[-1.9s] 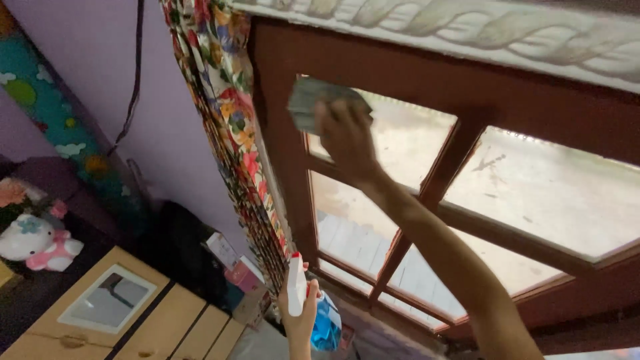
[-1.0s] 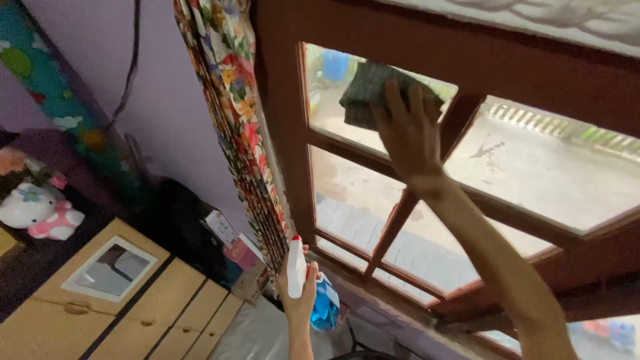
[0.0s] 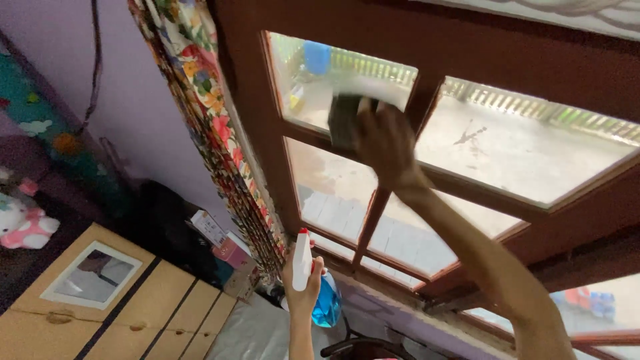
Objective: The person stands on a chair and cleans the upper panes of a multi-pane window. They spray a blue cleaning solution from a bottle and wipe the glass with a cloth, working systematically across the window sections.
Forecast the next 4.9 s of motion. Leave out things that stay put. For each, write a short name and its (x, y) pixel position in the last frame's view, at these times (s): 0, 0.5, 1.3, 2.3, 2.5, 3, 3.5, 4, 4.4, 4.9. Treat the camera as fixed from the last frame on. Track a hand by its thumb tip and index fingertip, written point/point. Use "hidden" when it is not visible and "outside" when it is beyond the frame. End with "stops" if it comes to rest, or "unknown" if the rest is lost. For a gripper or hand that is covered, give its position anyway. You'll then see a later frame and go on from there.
spray bottle of blue cleaner: (315, 282) (317, 279) (308, 272) (300, 280) (302, 281) (297, 292) (291, 295) (297, 294) (312, 293) (324, 289)
grey-green cleaning cloth: (362, 120) (369, 92) (331, 100) (314, 142) (345, 186) (324, 181) (313, 155) (342, 176) (352, 178) (351, 190)
left hand: (319, 257)/(313, 241) (319, 252)/(314, 238) (311, 248)/(302, 234) (299, 257)/(290, 244) (301, 259)/(289, 242) (297, 271)/(289, 258) (288, 277)/(276, 262) (296, 277)/(281, 260) (312, 277)/(303, 260) (325, 277)/(317, 258)
right hand: (368, 120)/(364, 111) (373, 100)/(370, 99) (336, 108)/(329, 102) (322, 141)/(309, 143) (339, 187)/(337, 188) (320, 184)/(315, 177) (314, 165)/(309, 155) (344, 185)/(338, 184) (352, 187)/(352, 186) (345, 199)/(350, 187)

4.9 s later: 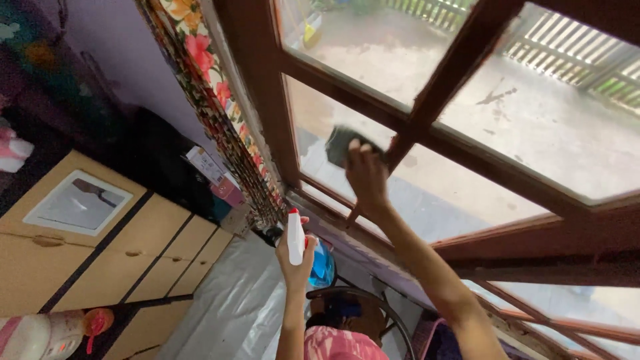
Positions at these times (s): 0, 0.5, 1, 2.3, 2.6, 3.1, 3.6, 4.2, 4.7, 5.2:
spray bottle of blue cleaner: (309, 252) (335, 246) (389, 246) (347, 263) (350, 269) (349, 274) (343, 280) (360, 253) (349, 233) (331, 241)
grey-green cleaning cloth: (353, 149) (398, 226) (450, 271) (401, 200) (410, 179) (427, 173) (413, 216) (400, 223) (376, 207) (385, 215)
left hand: (312, 240)/(305, 220) (347, 233)/(348, 214) (407, 238)/(407, 222) (355, 250)/(356, 234) (358, 252)/(358, 240) (352, 257)/(355, 245) (345, 267)/(345, 251) (364, 245)/(367, 233) (353, 229)/(354, 221) (338, 234)/(343, 226)
right hand: (345, 157)/(352, 145) (402, 239)/(400, 227) (459, 294)/(454, 261) (402, 208)/(406, 200) (405, 189)/(406, 180) (415, 183)/(420, 177) (405, 220)/(408, 220) (396, 231)/(398, 232) (375, 215)/(379, 206) (381, 219)/(378, 218)

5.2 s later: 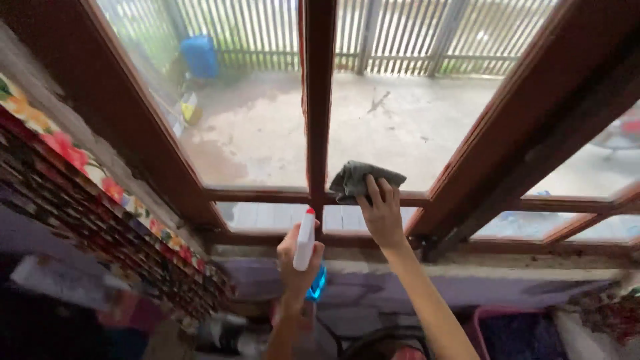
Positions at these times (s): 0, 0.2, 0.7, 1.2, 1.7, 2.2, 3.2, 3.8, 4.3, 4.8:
spray bottle of blue cleaner: (311, 260) (307, 274) (289, 283) (287, 270) (281, 263) (279, 255) (279, 262) (287, 257) (296, 258) (298, 257)
grey-green cleaning cloth: (366, 181) (367, 184) (365, 186) (371, 189) (367, 180) (361, 166) (352, 202) (386, 182) (436, 132) (454, 84)
left hand: (315, 242)/(316, 224) (320, 255)/(316, 236) (307, 261)/(303, 239) (305, 249)/(296, 228) (306, 245)/(299, 220) (303, 231)/(304, 219) (289, 242)/(289, 230) (298, 242)/(296, 227) (307, 242)/(304, 227) (310, 242)/(306, 226)
right hand: (363, 192)/(358, 191) (366, 196)/(357, 194) (362, 196)/(356, 191) (365, 200)/(360, 196) (355, 189)/(359, 188) (349, 170)/(347, 168) (345, 201)/(337, 191) (378, 185)/(384, 176) (417, 145)/(420, 130) (434, 113)/(443, 95)

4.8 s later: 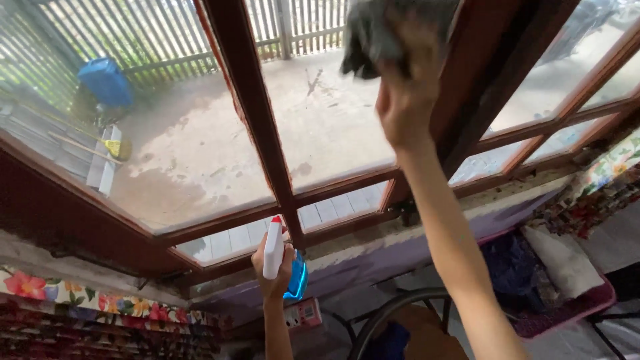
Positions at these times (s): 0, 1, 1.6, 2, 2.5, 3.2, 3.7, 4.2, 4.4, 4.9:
spray bottle of blue cleaner: (284, 263) (277, 268) (268, 274) (265, 284) (228, 295) (158, 249) (151, 286) (155, 317) (156, 323) (157, 325)
grey-green cleaning cloth: (395, 33) (325, 184) (322, 170) (373, 81) (332, 193) (280, 260) (226, 224) (175, 130) (201, 204) (188, 205)
left hand: (291, 243)/(281, 229) (280, 247)/(275, 232) (275, 252)/(268, 239) (267, 260)/(262, 245) (233, 268)/(223, 253) (168, 219)/(156, 213) (159, 251)/(151, 238) (159, 282)/(153, 271) (162, 289)/(155, 278) (162, 294)/(156, 284)
right hand: (383, 70)/(386, 49) (315, 187)/(306, 186) (308, 174)/(300, 172) (362, 108)/(356, 88) (335, 204)/(330, 198) (282, 260)/(282, 247) (214, 236)/(213, 237) (158, 151)/(142, 141) (192, 213)/(178, 212) (193, 201)/(170, 193)

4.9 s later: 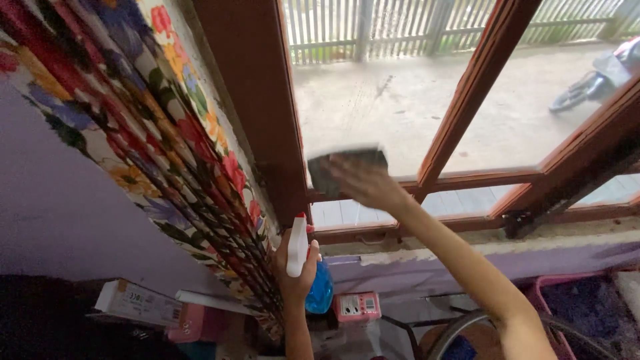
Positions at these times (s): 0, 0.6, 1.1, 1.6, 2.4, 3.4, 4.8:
spray bottle of blue cleaner: (308, 267) (306, 266) (308, 258) (301, 257) (305, 258) (305, 255) (332, 286)
grey-green cleaning cloth: (346, 170) (341, 161) (341, 27) (355, 116) (446, 54) (384, 56) (402, 152)
left hand: (314, 241)/(310, 232) (313, 239)/(309, 228) (316, 234)/(314, 224) (311, 234)/(311, 224) (312, 235)/(309, 219) (312, 230)/(311, 216) (335, 261)/(333, 248)
right hand: (349, 167)/(334, 156) (333, 168)/(314, 156) (320, 58)/(327, 59) (342, 129)/(344, 120) (420, 83)/(442, 69) (375, 80)/(397, 70) (387, 157)/(383, 150)

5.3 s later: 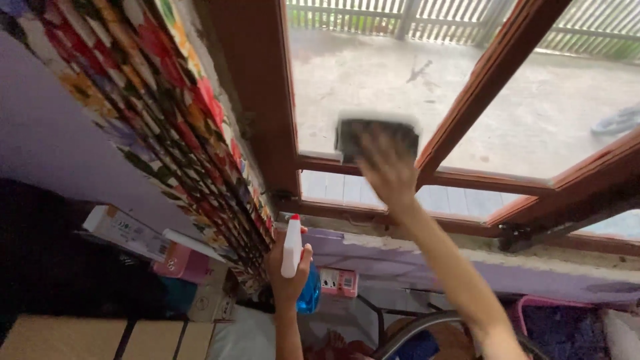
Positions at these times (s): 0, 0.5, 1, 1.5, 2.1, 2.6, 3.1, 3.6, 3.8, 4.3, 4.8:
spray bottle of blue cleaner: (300, 269) (286, 258) (269, 258) (266, 264) (268, 268) (269, 265) (285, 257) (274, 256) (267, 258) (259, 255) (259, 259)
grey-green cleaning cloth: (377, 141) (335, 165) (344, 138) (339, 151) (344, 201) (312, 193) (308, 203) (315, 197) (371, 201) (387, 192) (365, 189)
left hand: (307, 244)/(305, 233) (292, 238)/(293, 221) (280, 245)/(282, 225) (280, 253)/(285, 233) (281, 248)/(282, 234) (275, 248)/(272, 229) (291, 242)/(293, 226) (282, 239)/(281, 215) (276, 237)/(276, 216) (268, 238)/(268, 220) (268, 241)/(264, 213)
right hand: (366, 143)/(355, 136) (322, 172)/(319, 165) (325, 141)/(330, 144) (326, 150)/(325, 154) (339, 211)/(338, 213) (306, 201)/(302, 204) (301, 209)/(313, 196) (318, 203)/(326, 184) (360, 197)/(374, 188) (369, 193)/(389, 190) (352, 189)/(368, 183)

